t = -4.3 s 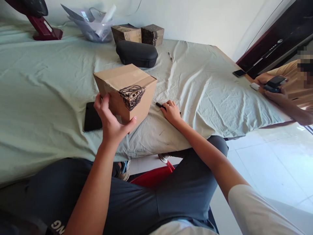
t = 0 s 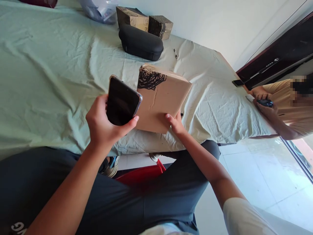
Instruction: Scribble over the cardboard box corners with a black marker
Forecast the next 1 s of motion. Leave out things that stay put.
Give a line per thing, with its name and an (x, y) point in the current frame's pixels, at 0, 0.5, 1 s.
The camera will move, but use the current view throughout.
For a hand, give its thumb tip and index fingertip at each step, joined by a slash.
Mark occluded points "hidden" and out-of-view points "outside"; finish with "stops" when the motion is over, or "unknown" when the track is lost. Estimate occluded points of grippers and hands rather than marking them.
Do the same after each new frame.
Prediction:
black smartphone: (122, 102) (116, 98) hidden
left hand: (135, 117)/(116, 102) (134, 116)/(108, 100) unknown
right hand: (167, 114)/(170, 97) (163, 118)/(167, 98) (162, 119)/(166, 97)

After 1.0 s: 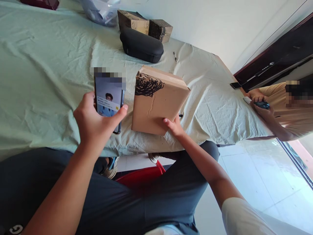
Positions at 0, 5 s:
cardboard box with scribbled corner: (158, 101) (151, 96)

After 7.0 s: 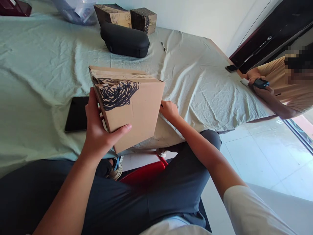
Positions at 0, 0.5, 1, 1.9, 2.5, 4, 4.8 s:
cardboard box with scribbled corner: (129, 106) (127, 105) (122, 105) (125, 94) (134, 105) (128, 104) hidden
black marker: (173, 109) (173, 109) (176, 108) (200, 101) (203, 100) (197, 98) (171, 121)
left hand: (133, 129)/(99, 88) (129, 127)/(88, 86) (126, 124)/(82, 85) (138, 128)/(93, 96) (138, 136)/(109, 103) (131, 134)/(100, 100) unknown
right hand: (157, 103)/(157, 106) (158, 108)/(162, 97) unknown

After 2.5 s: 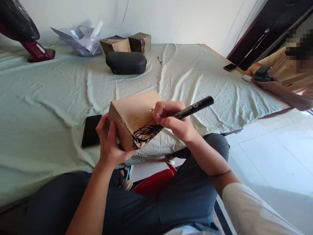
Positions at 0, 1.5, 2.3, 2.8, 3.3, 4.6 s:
cardboard box with scribbled corner: (135, 119) (130, 118) hidden hidden (125, 116) (109, 112)
black marker: (185, 113) (182, 111) (165, 131) (158, 133) (150, 142) (161, 125)
left hand: (142, 146)/(114, 121) (137, 144)/(107, 119) unknown
right hand: (157, 123)/(161, 126) (158, 117)/(164, 122) (148, 123)/(148, 125) (139, 126)/(142, 128) (133, 138)/(134, 140) (139, 116)/(143, 120)

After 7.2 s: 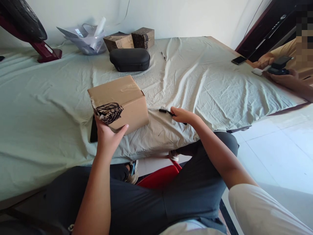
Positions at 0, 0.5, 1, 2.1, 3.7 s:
black marker: (177, 117) (169, 115) (171, 111) (178, 110) (178, 110)
black smartphone: (93, 131) (93, 131) (99, 126) (82, 119) (69, 127)
right hand: (175, 118)/(173, 115) (165, 115)/(164, 112) (163, 108)/(162, 108) (155, 116)/(158, 97) (135, 128)/(145, 99)

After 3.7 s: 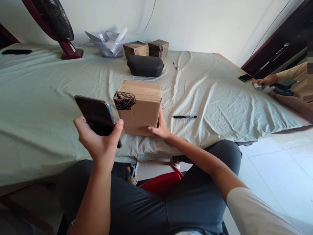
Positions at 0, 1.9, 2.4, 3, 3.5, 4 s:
cardboard box with scribbled corner: (140, 108) (162, 113) (156, 116) (162, 113) (158, 106) (172, 113)
black smartphone: (98, 119) (127, 124) stops
left hand: (121, 120)/(96, 119) (131, 142)/(140, 112) (129, 128)/(138, 116) (149, 124)/(145, 131) (151, 129)/(135, 123) (156, 137)/(148, 118)
right hand: (147, 129)/(157, 103) (182, 116)/(160, 123) (188, 128)/(168, 113) (177, 140)/(170, 112) (173, 134)/(175, 105) (183, 129)/(172, 116)

